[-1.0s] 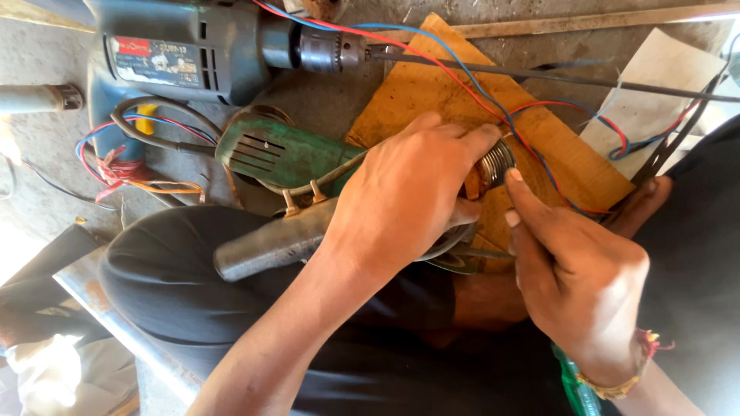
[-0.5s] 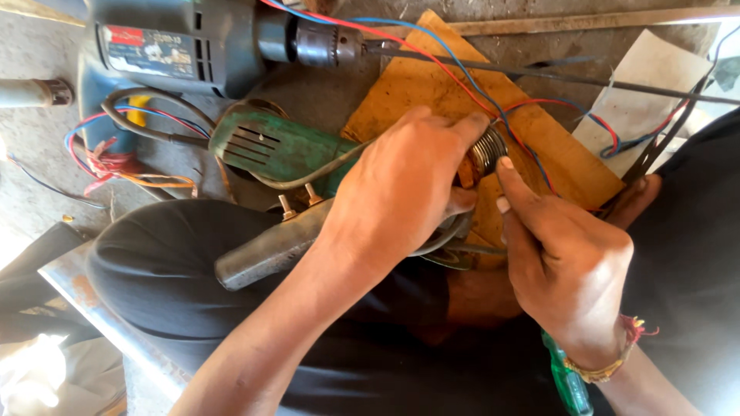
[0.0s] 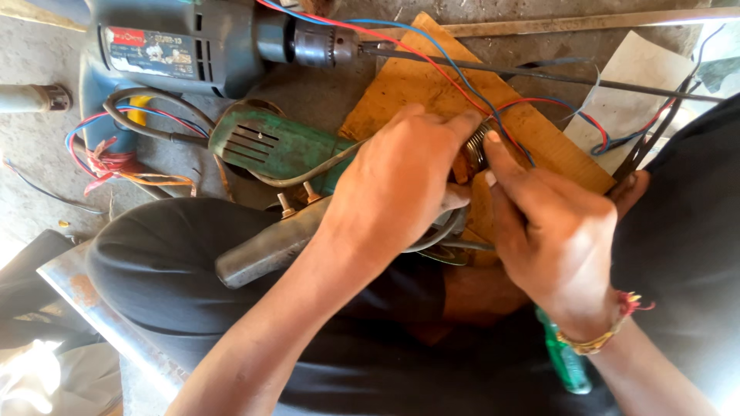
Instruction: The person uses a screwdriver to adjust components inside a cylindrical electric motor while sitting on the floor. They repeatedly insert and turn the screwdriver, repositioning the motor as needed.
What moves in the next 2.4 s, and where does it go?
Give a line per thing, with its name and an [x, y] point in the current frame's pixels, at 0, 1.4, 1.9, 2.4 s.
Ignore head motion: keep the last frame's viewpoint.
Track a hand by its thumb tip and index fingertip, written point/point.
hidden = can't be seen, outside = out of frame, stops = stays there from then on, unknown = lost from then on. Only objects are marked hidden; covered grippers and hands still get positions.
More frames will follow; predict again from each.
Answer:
cylindrical electric motor: [456, 176] [445, 183] [431, 185] [428, 180]
right hand: [497, 179]/[490, 138] [495, 194]/[493, 151] [493, 199]/[496, 155] [489, 199]/[493, 155]

